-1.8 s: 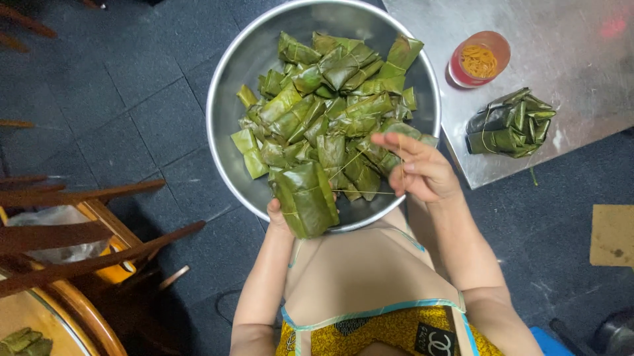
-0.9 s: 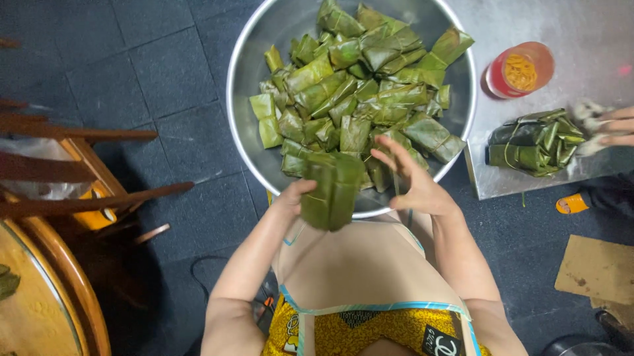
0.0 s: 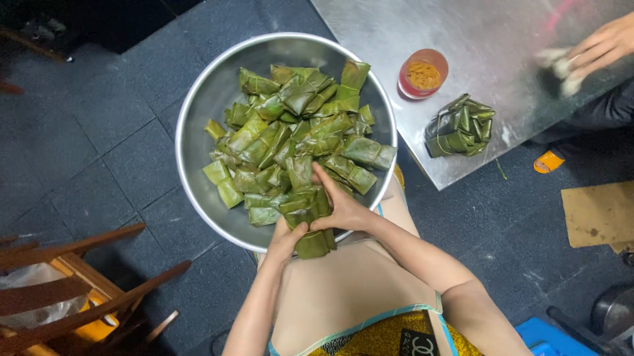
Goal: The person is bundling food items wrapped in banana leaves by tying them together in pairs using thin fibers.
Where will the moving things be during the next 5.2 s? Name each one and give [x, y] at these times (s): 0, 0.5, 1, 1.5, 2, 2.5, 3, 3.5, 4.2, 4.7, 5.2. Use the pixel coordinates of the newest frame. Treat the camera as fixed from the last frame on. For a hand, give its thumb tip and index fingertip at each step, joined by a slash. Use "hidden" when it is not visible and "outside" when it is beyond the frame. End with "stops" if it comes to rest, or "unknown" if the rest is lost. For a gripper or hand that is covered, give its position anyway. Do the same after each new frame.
tied bundle of banana-leaf parcels: [309, 220] [320, 184] [327, 186] [300, 212] [293, 237] [258, 218] [281, 203] [263, 213] [268, 208] [262, 210] [267, 207]
grey-green banana-leaf parcel: [369, 152] [369, 152] [369, 152] [369, 152] [369, 152] [356, 149] [367, 154] [352, 161] [277, 225] [275, 216] [283, 211]
left hand: [317, 217]/[310, 203] [310, 187]/[293, 157] [265, 191]/[273, 171] [267, 187]/[296, 171] [266, 251]/[276, 198] [252, 231]/[267, 202] [276, 208]/[269, 204] [265, 214]/[257, 203] [265, 212]/[262, 213] [259, 212]/[263, 209] [273, 221]/[272, 215]
right hand: [308, 233]/[314, 162] [317, 201]/[328, 142] [318, 210]/[353, 151] [286, 248]/[274, 209] [283, 237]/[275, 209] [371, 168]/[363, 133] [384, 157]/[368, 152] [360, 178]/[361, 149] [291, 236]/[274, 214] [283, 220]/[276, 197] [285, 218]/[284, 192]

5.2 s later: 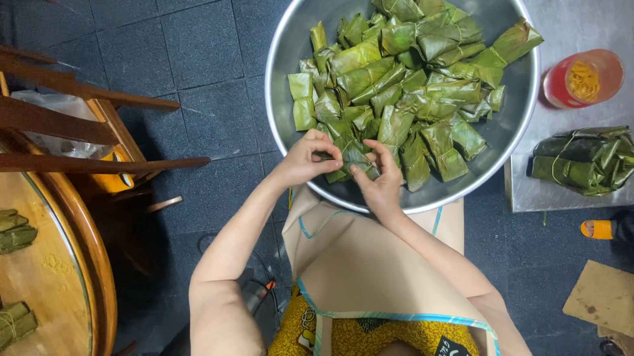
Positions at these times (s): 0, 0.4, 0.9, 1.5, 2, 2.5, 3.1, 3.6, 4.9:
tied bundle of banana-leaf parcels: [341, 148] [345, 146] [345, 147] [349, 161] [355, 160] [347, 161] [349, 158] [352, 160] [352, 155]
grey-green banana-leaf parcel: [358, 160] [353, 164] [338, 170] hidden hidden hidden hidden hidden hidden
olive banana-leaf parcel: [415, 161] [415, 161] [415, 161] [415, 161] [415, 161] [415, 161] [415, 161] [415, 161] [430, 172]
left hand: [341, 166]/[340, 158] [342, 140]/[344, 139] [339, 140]/[343, 138] [349, 148]/[353, 146] [337, 151]/[348, 143] [339, 161]/[358, 138] [344, 157]/[357, 143] [335, 131]/[331, 131] [349, 173]/[345, 175]
right hand: [352, 168]/[367, 141] [347, 172]/[355, 160] [364, 194]/[350, 177] [369, 160]/[365, 155] [379, 160]/[375, 157] [352, 164]/[346, 165] [356, 164]/[360, 155] [383, 164]/[389, 132] [436, 181]/[451, 152]

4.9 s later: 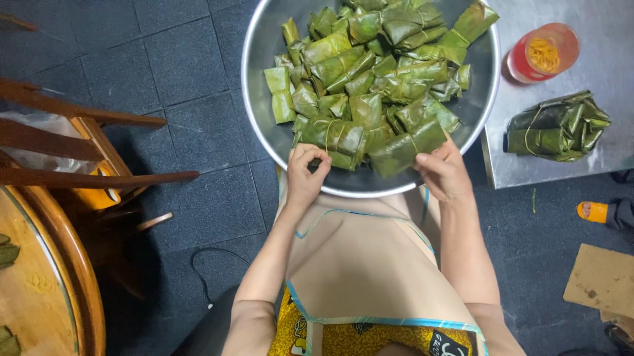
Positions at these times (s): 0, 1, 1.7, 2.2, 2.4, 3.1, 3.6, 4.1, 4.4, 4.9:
tied bundle of banana-leaf parcels: [332, 141] [313, 143] [320, 141] [315, 143] [314, 143] [315, 141] [326, 128] [327, 142] [328, 137] [336, 120]
olive banana-leaf parcel: [406, 148] [332, 141] [325, 169] [321, 171] [322, 168] [332, 160] hidden hidden hidden hidden
flat glossy banana-leaf parcel: [369, 117] [369, 117] [369, 117] [369, 117] [369, 117] [369, 117] [369, 125] [375, 121] [387, 116] [324, 145]
left hand: [330, 160]/[327, 162] [328, 157]/[323, 157] [309, 154]/[310, 156] [289, 160]/[285, 169] [282, 155]/[281, 166] [323, 160]/[318, 160] [346, 140]/[340, 135] [319, 162]/[317, 160] [323, 151]/[317, 152] [316, 137]/[320, 132]
right hand: [414, 159]/[425, 130] [328, 198]/[334, 147] [345, 179]/[323, 167] [338, 181]/[321, 167] [336, 177]/[317, 162] [320, 167]/[325, 148] [372, 149]/[392, 103] [373, 142]/[390, 126] [392, 136]/[406, 108] [335, 164]/[327, 150]

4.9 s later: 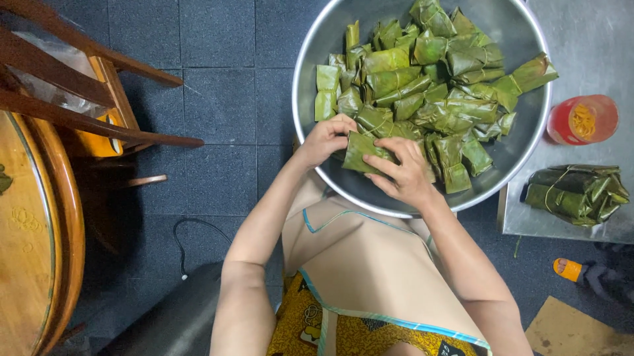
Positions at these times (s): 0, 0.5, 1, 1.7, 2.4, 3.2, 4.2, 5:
tied bundle of banana-leaf parcels: [376, 131] [369, 135] [356, 148] [395, 147] [424, 155] [407, 142] [431, 153] [434, 156]
left hand: [353, 142]/[358, 138] [364, 170]/[356, 167] [355, 152]/[330, 153] [363, 146]/[353, 123] [377, 121]/[416, 125] [369, 108]/[399, 113] [384, 118]/[410, 132] [390, 129]/[407, 118]
right hand: [370, 175]/[366, 160] [360, 159]/[354, 145] [363, 159]/[375, 133] [370, 193]/[431, 125] [400, 189]/[459, 140] [469, 175]/[472, 159] [443, 177]/[457, 151] [447, 188]/[458, 171]

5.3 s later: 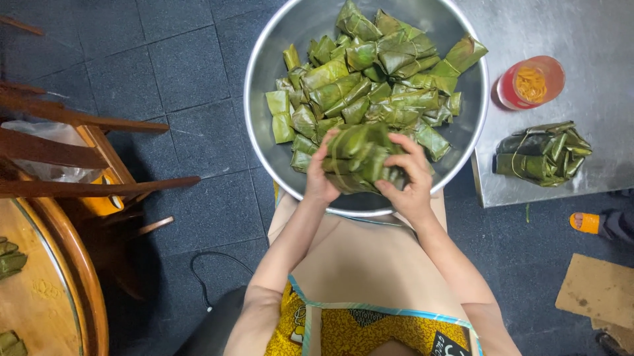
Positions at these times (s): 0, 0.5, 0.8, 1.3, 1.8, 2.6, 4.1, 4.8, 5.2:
tied bundle of banana-leaf parcels: [361, 158] [342, 183] [343, 178] stops
brown-mottled banana-leaf parcel: hidden [376, 157] [376, 157] [384, 148] [375, 132] [365, 155] [395, 154] [393, 158] [399, 141]
left hand: [326, 139]/[339, 125] [331, 168]/[323, 154] [328, 160]/[314, 136] [371, 138]/[376, 128] [374, 131]/[378, 126] [361, 124]/[386, 133] [388, 162]/[386, 146] [390, 169]/[390, 175] [393, 152]/[392, 159]
right hand: [373, 180]/[384, 163] [405, 124]/[408, 92] [393, 137]/[397, 122] [386, 163]/[390, 137] [402, 124]/[389, 121] [372, 157]/[371, 155] [408, 135]/[410, 129] [423, 125]/[410, 131] [391, 145]/[395, 141]

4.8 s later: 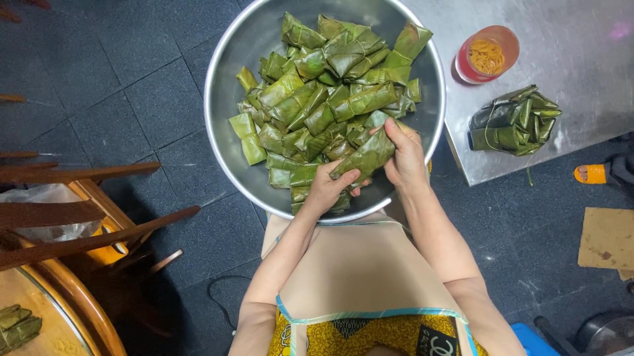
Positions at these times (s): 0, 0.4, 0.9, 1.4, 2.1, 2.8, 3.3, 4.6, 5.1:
brown-mottled banana-leaf parcel: [367, 157] [368, 140] [371, 142] [375, 145] [376, 143] [381, 143] [376, 143] [386, 168] [568, 159]
left hand: [361, 170]/[363, 176] [361, 153]/[363, 160] [368, 153]/[366, 145] [374, 155]/[371, 145] [357, 151]/[358, 145] [358, 153]/[357, 143] [367, 152]/[361, 144] [378, 176]/[373, 160] [374, 170]/[378, 153]
right hand: [388, 119]/[378, 128] [358, 146]/[361, 141] [370, 139]/[370, 127] [387, 122]/[380, 128] [391, 124]/[397, 132] [400, 131]/[401, 132] [376, 143]/[383, 136] [399, 166]/[404, 155] [589, 166]/[592, 175]

